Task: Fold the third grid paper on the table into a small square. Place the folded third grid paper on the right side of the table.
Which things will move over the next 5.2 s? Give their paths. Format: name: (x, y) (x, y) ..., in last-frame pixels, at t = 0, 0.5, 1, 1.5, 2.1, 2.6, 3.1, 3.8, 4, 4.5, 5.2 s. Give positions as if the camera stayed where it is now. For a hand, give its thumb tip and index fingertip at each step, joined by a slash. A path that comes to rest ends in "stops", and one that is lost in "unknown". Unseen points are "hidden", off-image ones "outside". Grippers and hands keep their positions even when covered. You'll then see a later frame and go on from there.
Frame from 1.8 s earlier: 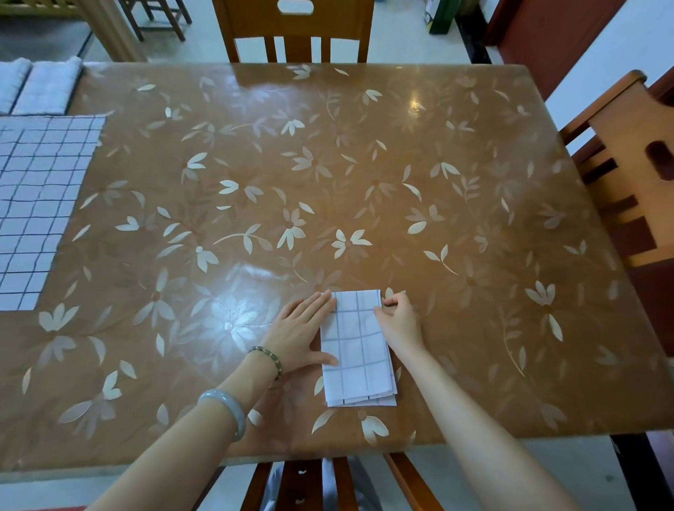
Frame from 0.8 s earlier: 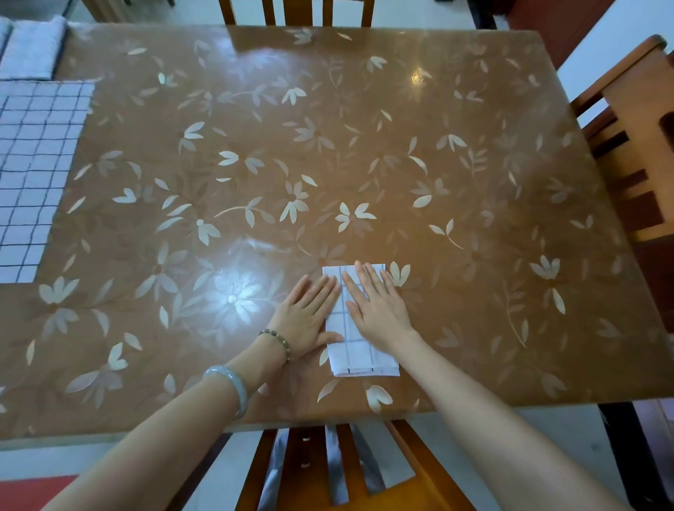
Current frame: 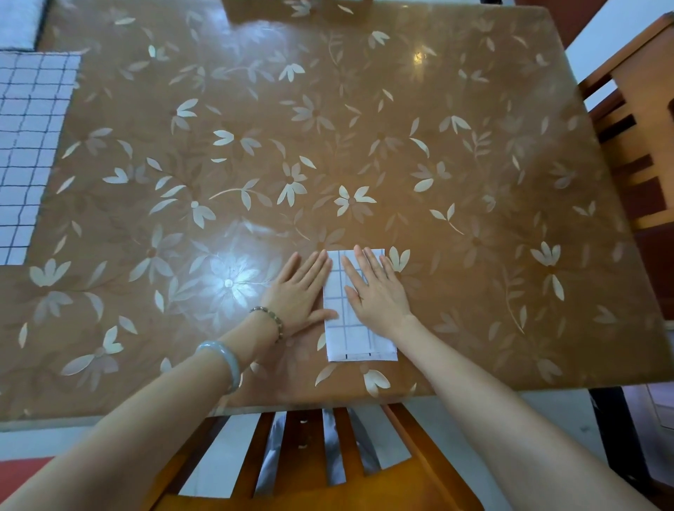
white grid paper: (359, 305) (358, 305) (358, 304) (357, 307) (369, 302) (553, 425) outside outside outside outside outside
left hand: (338, 308)/(322, 265) (336, 366)/(330, 321) (339, 273)/(327, 249) (349, 266)/(344, 251) (350, 269)/(326, 268) (503, 399)/(489, 377) outside outside outside outside outside
right hand: (349, 285)/(348, 259) (350, 284)/(348, 253) (379, 304)/(385, 284) (380, 309)/(386, 289) (394, 324)/(393, 312) (598, 479)/(596, 452) outside outside outside outside outside

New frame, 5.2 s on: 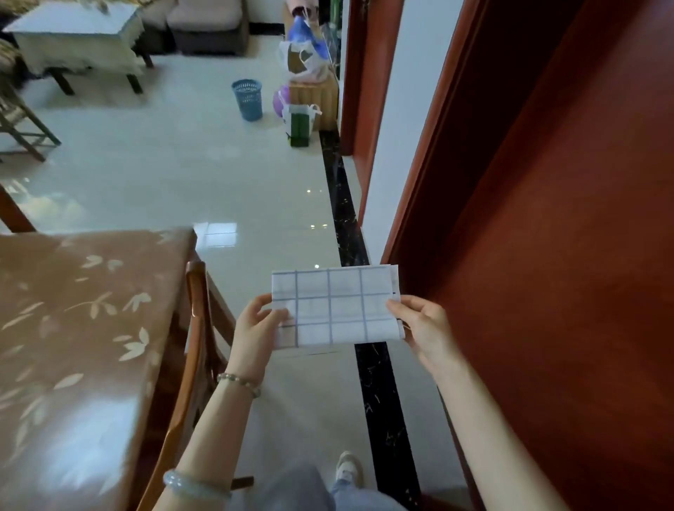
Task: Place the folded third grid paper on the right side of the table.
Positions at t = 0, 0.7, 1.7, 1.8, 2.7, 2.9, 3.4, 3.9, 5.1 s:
white grid paper: (337, 306) (280, 165) (145, 104) (130, 106) outside outside outside outside outside
left hand: (286, 312)/(284, 296) (247, 154)/(244, 150) (122, 99)/(112, 98) (108, 100)/(97, 102) outside outside outside outside outside
right hand: (383, 304)/(380, 304) (309, 149)/(308, 151) (159, 72)/(158, 73) (143, 73)/(142, 73) outside outside outside outside outside

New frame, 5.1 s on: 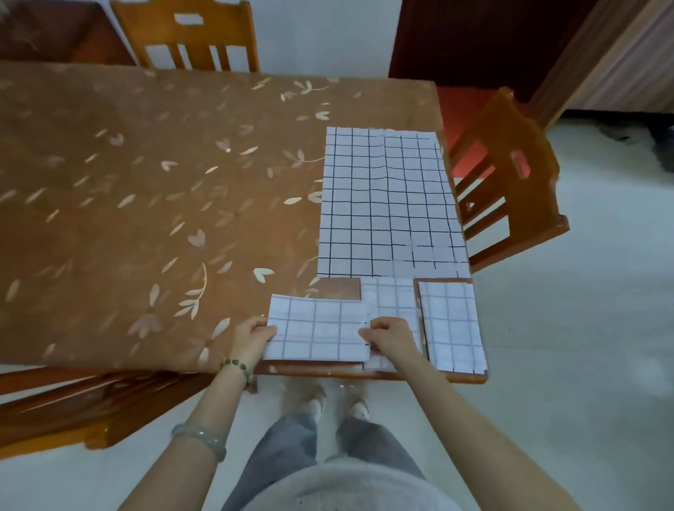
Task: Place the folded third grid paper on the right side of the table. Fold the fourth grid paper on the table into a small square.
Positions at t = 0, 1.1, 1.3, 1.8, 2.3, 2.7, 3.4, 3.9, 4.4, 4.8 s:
left hand: (275, 329)/(278, 326) (311, 266)/(288, 221) (370, 265)/(349, 180) (555, 366)/(580, 258) outside outside (656, 125)/(616, 74) (618, 61)/(570, 43) (584, 95)/(558, 98) (538, 128)/(510, 145)
right hand: (363, 337)/(378, 339) (370, 295)/(402, 249) (420, 299)/(483, 244) (628, 427)/outside outside outside outside (609, 56)/(590, 18) (561, 65)/(529, 36) (515, 79)/(483, 54)

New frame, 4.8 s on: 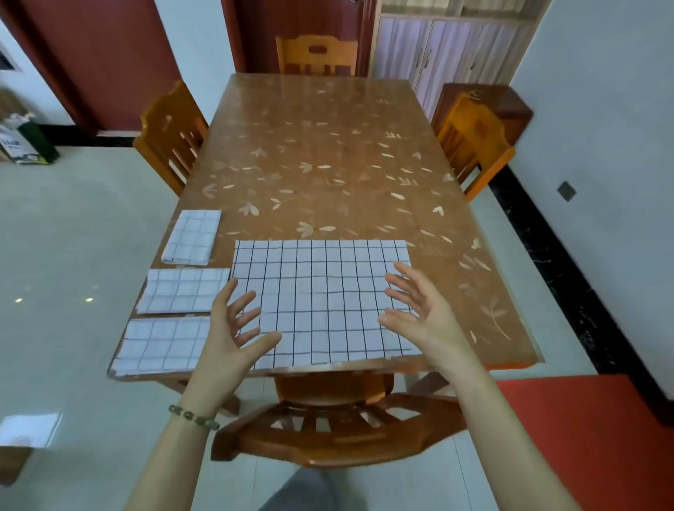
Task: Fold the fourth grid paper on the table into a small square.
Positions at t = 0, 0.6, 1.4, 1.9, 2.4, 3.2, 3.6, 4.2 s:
white grid paper: (324, 298) (324, 298) (327, 299) (325, 297) (332, 290) (371, 300) stops
left hand: (287, 332)/(241, 275) (271, 292)/(243, 257) (250, 315)/(229, 311) (244, 294)/(239, 301) (303, 262)/(303, 250) (373, 277)/(359, 265) (348, 285)/(337, 268) (345, 295)/(330, 282)
right hand: (377, 316)/(393, 264) (354, 279)/(359, 243) (326, 314)/(326, 281) (325, 317)/(327, 280) (324, 314)/(324, 280) (393, 279)/(402, 286) (410, 280)/(420, 277) (389, 265)/(385, 258)

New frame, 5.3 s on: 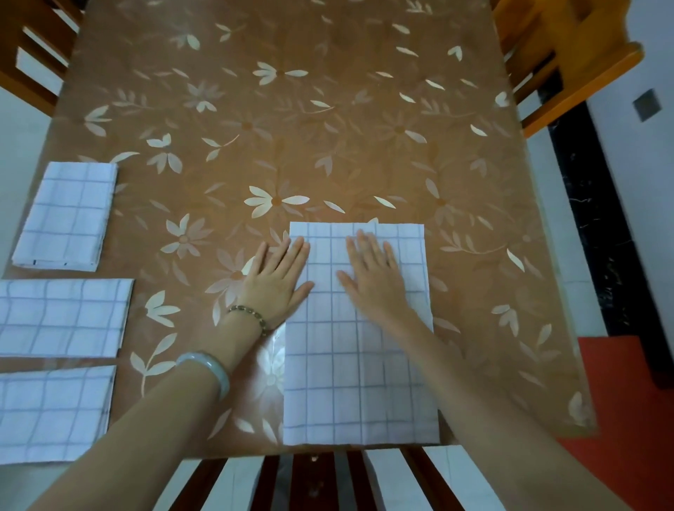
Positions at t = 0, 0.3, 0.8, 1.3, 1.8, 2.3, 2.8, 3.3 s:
left hand: (309, 280)/(300, 250) (309, 279)/(296, 240) (320, 327)/(300, 290) (343, 393)/(337, 351) (329, 410)/(317, 353) (305, 413)/(296, 360) (303, 319)/(279, 314) (307, 315)/(283, 310)
right hand: (341, 270)/(352, 241) (406, 264)/(425, 236) (383, 332)/(396, 295) (356, 385)/(362, 344) (383, 392)/(391, 347) (405, 401)/(410, 355) (420, 319)/(434, 298) (428, 314)/(429, 297)

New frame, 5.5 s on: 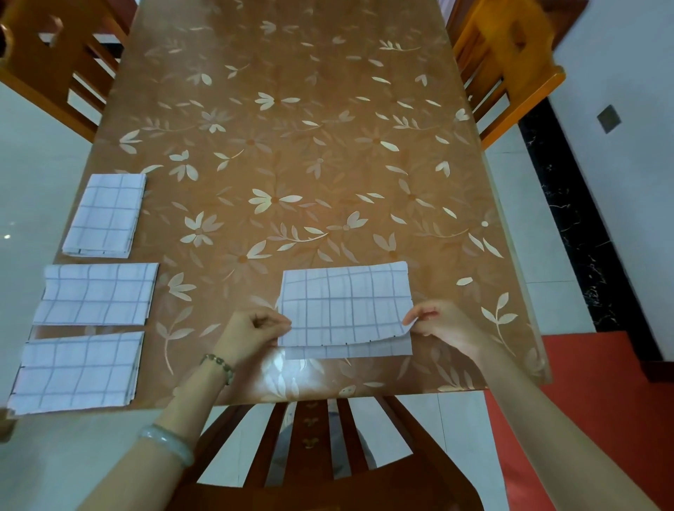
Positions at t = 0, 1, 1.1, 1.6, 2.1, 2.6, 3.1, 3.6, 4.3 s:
white grid paper: (345, 308) (346, 313) (346, 313) (345, 314) (347, 313) (344, 313) (347, 313) (344, 303) (332, 294)
left hand: (289, 325)/(291, 325) (308, 302)/(303, 289) (321, 299)/(315, 278) (326, 297)/(314, 271) (317, 304)/(311, 281) (320, 305)/(305, 272) (349, 280)/(346, 261) (331, 275)/(320, 271) (294, 286)/(291, 292)
right hand: (411, 330)/(403, 325) (382, 291)/(374, 280) (341, 292)/(337, 274) (354, 284)/(366, 259) (321, 304)/(328, 284) (384, 304)/(398, 284) (395, 299)/(391, 283) (381, 277)/(390, 260) (365, 296)/(365, 289)

